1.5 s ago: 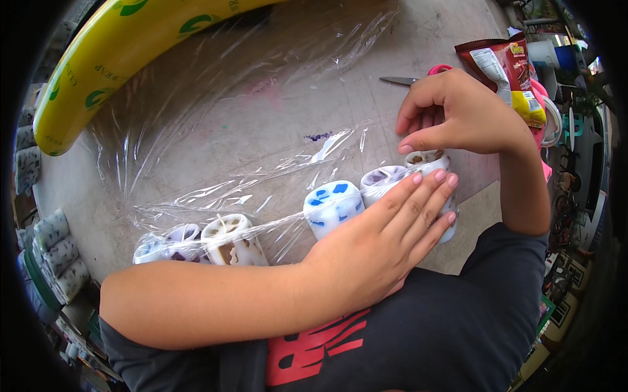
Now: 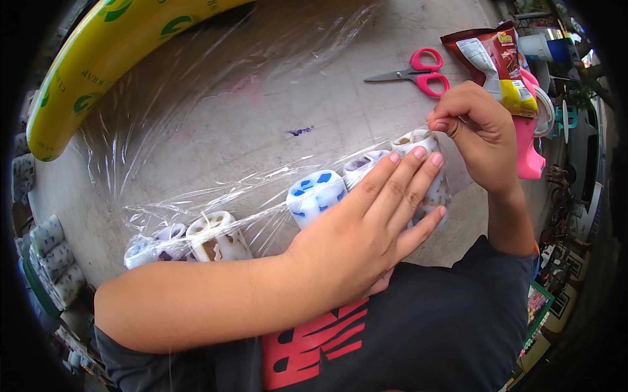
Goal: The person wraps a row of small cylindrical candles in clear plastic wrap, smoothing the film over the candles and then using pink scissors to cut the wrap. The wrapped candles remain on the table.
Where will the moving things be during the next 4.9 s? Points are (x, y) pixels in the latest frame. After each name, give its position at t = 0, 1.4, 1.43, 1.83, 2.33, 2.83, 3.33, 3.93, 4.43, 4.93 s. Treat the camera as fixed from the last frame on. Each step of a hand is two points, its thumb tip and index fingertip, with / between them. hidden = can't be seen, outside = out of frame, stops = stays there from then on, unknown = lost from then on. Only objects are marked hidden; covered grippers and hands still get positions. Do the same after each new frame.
clear plastic wrap sheet: (270, 208) (269, 204) (268, 205) (265, 196) (266, 197) (266, 203) (264, 205) (267, 209) (271, 214) (337, 183)
left hand: (392, 266)/(433, 208) (367, 254)/(433, 214) (366, 253)/(433, 213) (364, 248)/(434, 208) (373, 247)/(438, 210) (382, 250)/(441, 207) (390, 253)/(433, 206) (448, 253)/(485, 135) (274, 185)/(283, 168) (280, 199)/(284, 176)
right hand: (434, 122)/(434, 118) (543, 146)/(535, 134) (541, 144)/(535, 131) (550, 173)/(550, 157) (555, 184)/(555, 176) (444, 143)/(430, 133) (427, 145)/(425, 113) (348, 258)/(335, 238) (325, 282)/(281, 267) (327, 277)/(268, 266)

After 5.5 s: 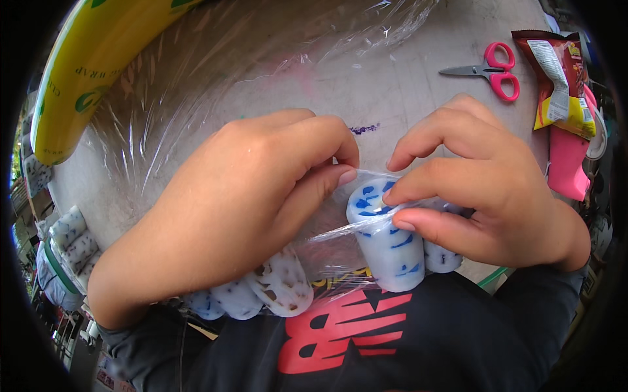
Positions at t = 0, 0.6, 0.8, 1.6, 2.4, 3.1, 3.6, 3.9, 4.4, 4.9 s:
clear plastic wrap sheet: (334, 240) (335, 245) (343, 246) (343, 238) (379, 229) (378, 220) (397, 217) (391, 229) (398, 225) (358, 218)
left hand: (330, 180)/(331, 170) (325, 226)/(321, 209) (320, 220)/(319, 206) (319, 221)/(328, 208) (358, 265)/(343, 225) (342, 221)/(354, 207) (339, 239)/(366, 213) (347, 254)/(382, 228) (364, 249)/(411, 237) (350, 274)/(384, 240)
right hand: (416, 218)/(406, 200) (402, 191)/(401, 189) (410, 188)/(405, 177) (401, 204)/(410, 192) (416, 244)/(405, 205) (429, 211)/(410, 183) (399, 244)/(389, 189) (421, 244)/(412, 196) (458, 205)/(455, 175) unknown

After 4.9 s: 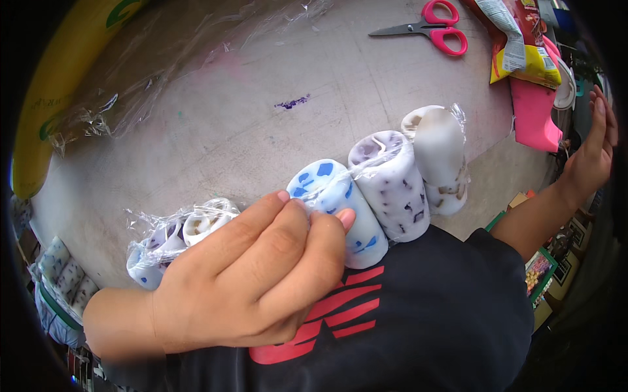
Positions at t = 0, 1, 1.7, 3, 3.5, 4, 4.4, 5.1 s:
clear plastic wrap sheet: (309, 194) (245, 195) (266, 188) (257, 183) (252, 192) (262, 192) (271, 187) (293, 184)
left hand: (312, 254)/(338, 214) (307, 239)/(347, 206) (338, 244)/(365, 205) (319, 242)/(361, 203) (317, 243)/(353, 204) (331, 250)/(363, 213) (339, 244)/(368, 209) (348, 245)/(364, 206)

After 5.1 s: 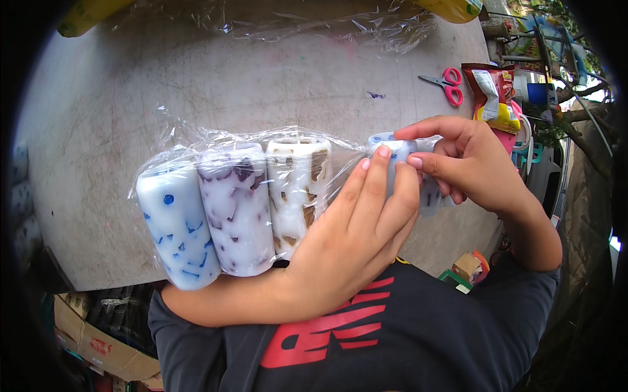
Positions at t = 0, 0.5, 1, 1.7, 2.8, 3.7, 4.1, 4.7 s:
clear plastic wrap sheet: (343, 162) (347, 182) (364, 165) (363, 170) (330, 149) (314, 183) (310, 165) (325, 152)
left hand: (386, 214)/(407, 178) (223, 225)/(194, 144) (208, 195)/(215, 154) (261, 173)/(245, 172) (245, 176)/(237, 153) (269, 223)/(259, 170) (257, 171)/(265, 143) (236, 151)/(245, 132)
right hand: (416, 157)/(401, 144) (358, 244)/(354, 202) (368, 239)/(363, 194) (368, 177)/(361, 145) (371, 180)/(335, 154) (312, 161)/(299, 144) (304, 138)/(297, 129) (313, 125)/(309, 114)

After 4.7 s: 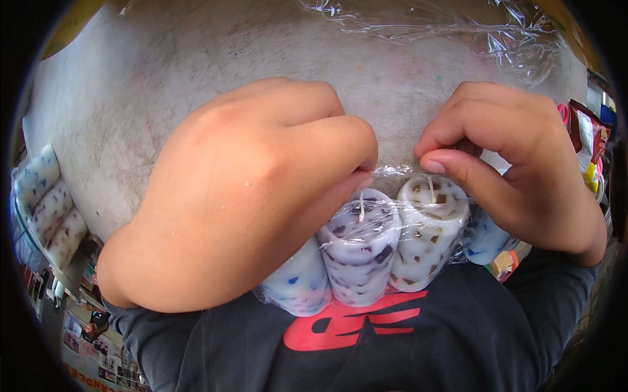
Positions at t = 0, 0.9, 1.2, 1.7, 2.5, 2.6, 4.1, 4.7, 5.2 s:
clear plastic wrap sheet: (432, 201) (432, 184) (428, 178) (460, 207) (475, 208) (326, 223) (463, 221) (463, 220) (417, 219)
left hand: (330, 179)/(346, 164) (275, 196)/(293, 179) (259, 187)/(262, 167) (252, 152)/(261, 137) (285, 278)/(263, 258) (287, 282)/(263, 263) (393, 303)/(430, 261) (388, 294)/(419, 259) (392, 291)/(421, 257)
right hand: (428, 163)/(428, 153) (463, 146)/(470, 145) (462, 150)/(466, 143) (318, 306)/(252, 295) (355, 289)/(314, 298) (381, 260)/(343, 265) (481, 200)/(476, 184) (470, 200)/(463, 170) (460, 210)/(458, 180)

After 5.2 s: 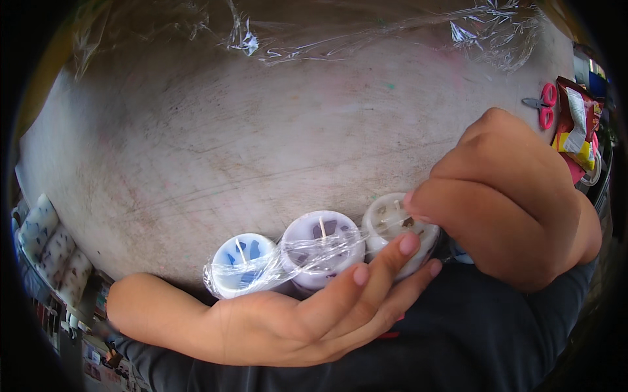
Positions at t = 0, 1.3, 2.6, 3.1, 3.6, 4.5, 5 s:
clear plastic wrap sheet: (392, 230) (335, 250) (446, 212) (434, 217) (436, 209) (431, 185) (435, 206)
left hand: (375, 301)/(402, 265) (344, 303)/(372, 275) (360, 310)/(395, 264) (345, 285)/(378, 271) (333, 345)/(341, 269) (207, 265)/(206, 253) (193, 275)/(197, 263)
right hand: (434, 220)/(424, 193) (385, 268)/(382, 249) (460, 221)/(459, 214) unknown

